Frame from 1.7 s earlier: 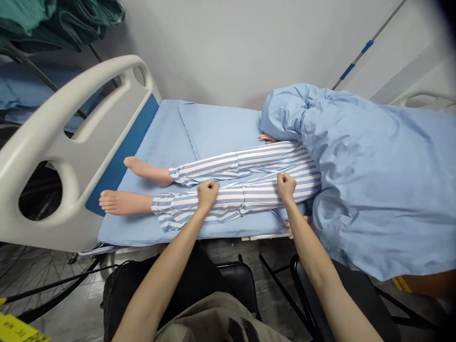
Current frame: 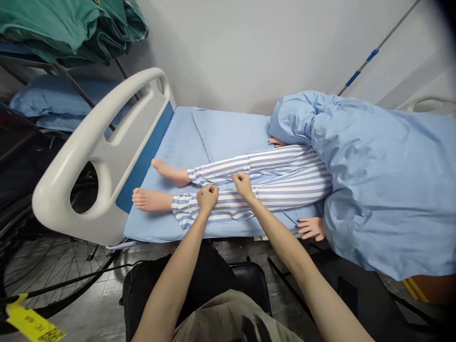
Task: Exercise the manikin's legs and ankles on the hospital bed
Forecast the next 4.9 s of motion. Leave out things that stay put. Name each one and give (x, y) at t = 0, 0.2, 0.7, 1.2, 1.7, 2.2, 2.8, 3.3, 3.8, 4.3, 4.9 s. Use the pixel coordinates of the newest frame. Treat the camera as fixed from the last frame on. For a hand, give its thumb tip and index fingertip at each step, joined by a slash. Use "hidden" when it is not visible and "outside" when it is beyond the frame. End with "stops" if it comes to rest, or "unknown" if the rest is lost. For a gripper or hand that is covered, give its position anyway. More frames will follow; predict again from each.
left hand: (215, 189)/(212, 195) (217, 190)/(214, 195) (246, 184)/(243, 191) (247, 183)/(246, 190) (265, 189)/(263, 193) (256, 216)/(254, 223) (195, 241)/(194, 245) (195, 196)/(191, 202) (203, 194)/(198, 198) (222, 190)/(217, 193) (247, 185)/(243, 189)
right hand: (231, 179)/(238, 185) (238, 184)/(242, 189) (251, 171)/(255, 179) (271, 172)/(274, 183) (277, 170)/(278, 180) (301, 174)/(304, 182) (287, 188)/(290, 198) (215, 202)/(225, 211) (218, 184)/(225, 190) (250, 182)/(257, 188) (281, 173)/(288, 180)

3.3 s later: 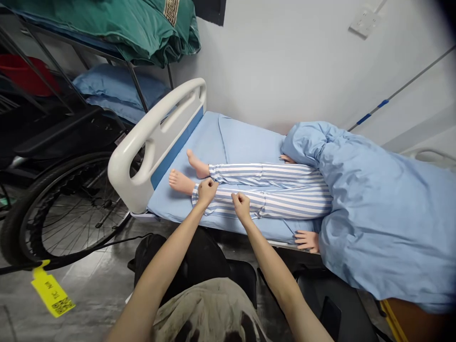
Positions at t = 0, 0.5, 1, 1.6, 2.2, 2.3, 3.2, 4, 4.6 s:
left hand: (215, 186)/(212, 190) (222, 186)/(217, 188) (238, 187)/(234, 188) (259, 188)/(256, 190) (272, 196)/(271, 198) (272, 196)/(271, 199) (203, 238)/(197, 247) (201, 247)/(198, 255) (211, 251)/(209, 250)
right hand: (233, 193)/(239, 203) (236, 181)/(241, 187) (262, 185)/(267, 192) (290, 184)/(295, 191) (304, 187)/(307, 194) (304, 190)/(307, 196) (271, 226)/(275, 237) (239, 228)/(239, 230) (242, 233)/(242, 235)

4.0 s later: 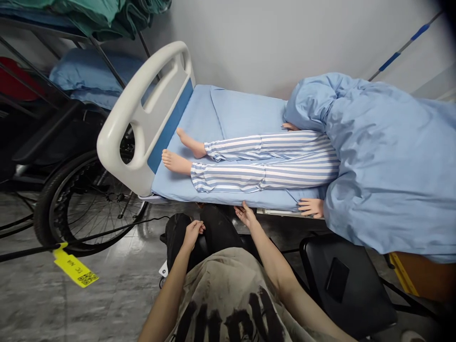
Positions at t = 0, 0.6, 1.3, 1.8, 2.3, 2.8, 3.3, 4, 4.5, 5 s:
left hand: (205, 221)/(203, 227) (214, 223)/(213, 223) (223, 220)/(221, 218) (211, 193)/(214, 195) unknown
right hand: (241, 201)/(241, 203) (243, 206)/(244, 207) (259, 229)/(259, 225) (251, 224)/(257, 219) (253, 220)/(256, 219) (256, 218)/(257, 217) (255, 216)/(255, 217) (256, 216)/(256, 217) (255, 216)/(255, 218) (253, 219)/(255, 218)

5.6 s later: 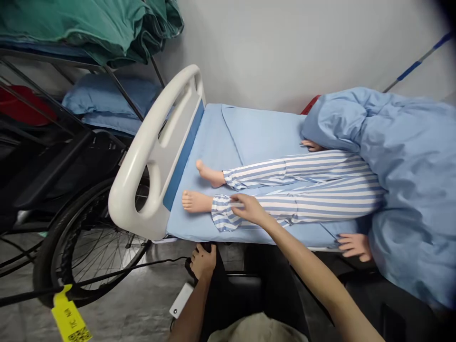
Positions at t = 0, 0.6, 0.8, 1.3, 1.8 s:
left hand: (212, 245)/(199, 244) (221, 241)/(213, 245) (220, 242)/(211, 244) (208, 216)/(190, 210) unknown
right hand: (233, 208)/(229, 198) (213, 185)/(220, 176) stops

